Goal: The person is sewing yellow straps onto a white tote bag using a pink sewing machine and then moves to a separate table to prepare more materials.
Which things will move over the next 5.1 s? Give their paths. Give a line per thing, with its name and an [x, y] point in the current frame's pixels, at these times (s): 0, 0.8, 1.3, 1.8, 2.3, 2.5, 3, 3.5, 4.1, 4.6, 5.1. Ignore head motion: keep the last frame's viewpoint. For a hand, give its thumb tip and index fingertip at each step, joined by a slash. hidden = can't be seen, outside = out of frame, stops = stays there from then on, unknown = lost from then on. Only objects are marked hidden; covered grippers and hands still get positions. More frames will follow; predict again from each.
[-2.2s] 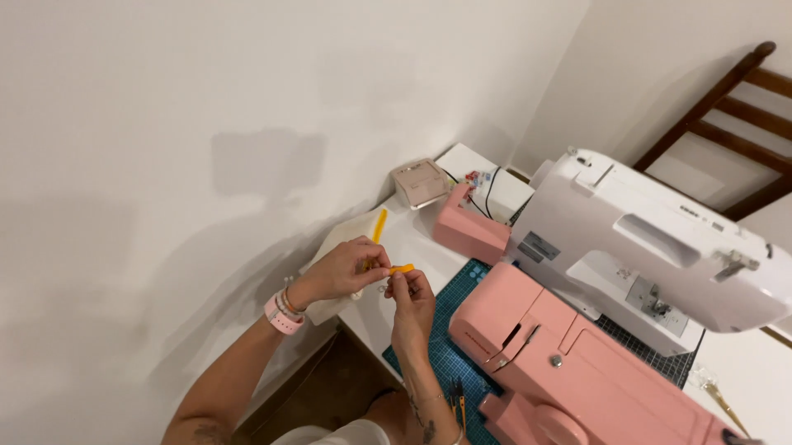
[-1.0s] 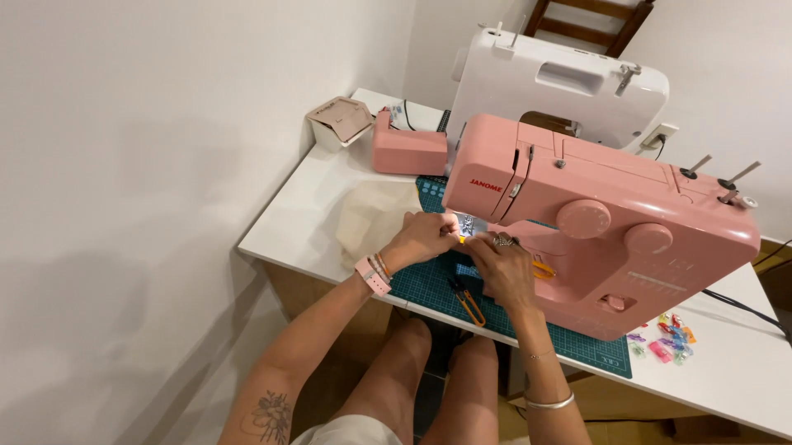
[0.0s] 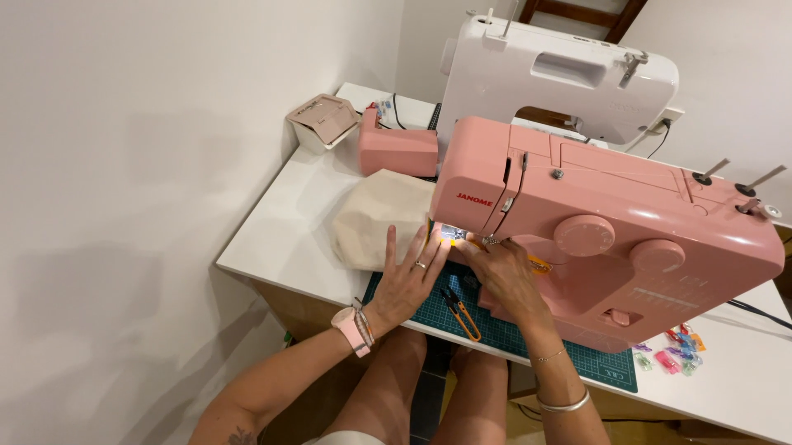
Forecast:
yellow strap: [468, 244] [476, 240] [472, 238] [472, 237] [468, 236] [478, 239] [477, 238] [494, 242] stops
left hand: [428, 259]/[449, 239] [442, 244]/[449, 239] [443, 245]/[453, 240] [443, 243]/[456, 239] [442, 240]/[453, 238] [441, 239]/[453, 240] [440, 238]/[453, 239] [432, 237]/[452, 235] [426, 236]/[451, 234] stops
right hand: [466, 246]/[456, 242] [488, 255]/[471, 246] [491, 249]/[467, 240] [490, 247]/[468, 237] [484, 248]/[474, 248] [516, 242]/[516, 259] [517, 234]/[513, 248] [612, 320]/[614, 313] [604, 329]/[614, 311] [602, 330]/[611, 310] [601, 330]/[604, 313]

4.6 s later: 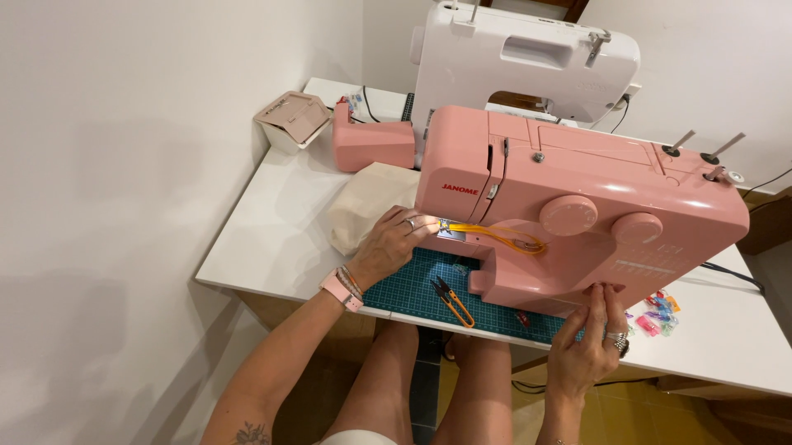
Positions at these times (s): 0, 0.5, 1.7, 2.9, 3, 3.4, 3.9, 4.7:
right hand: [594, 306]/[600, 285] [592, 306]/[593, 289] [453, 246]/[461, 227] [599, 308]/[604, 289] [596, 308]/[600, 289] [590, 308]/[594, 292] [608, 307]/[611, 288] [745, 218]/[721, 194]

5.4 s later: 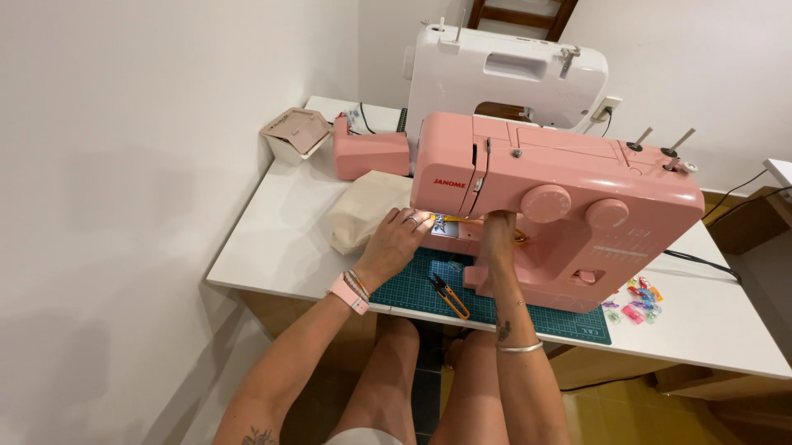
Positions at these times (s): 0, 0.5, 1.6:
cream fabric tote bag: [365, 209] [344, 223] [333, 223]
yellow strap: [470, 221] [408, 216] [392, 217]
orange and black thread snips: [449, 297] [447, 287] [407, 239]
left hand: [419, 234]/[433, 222] [416, 227]/[406, 228] [386, 224]/[389, 223]
right hand: [490, 213]/[493, 206] [441, 300]/[441, 289] [406, 240]/[408, 231]

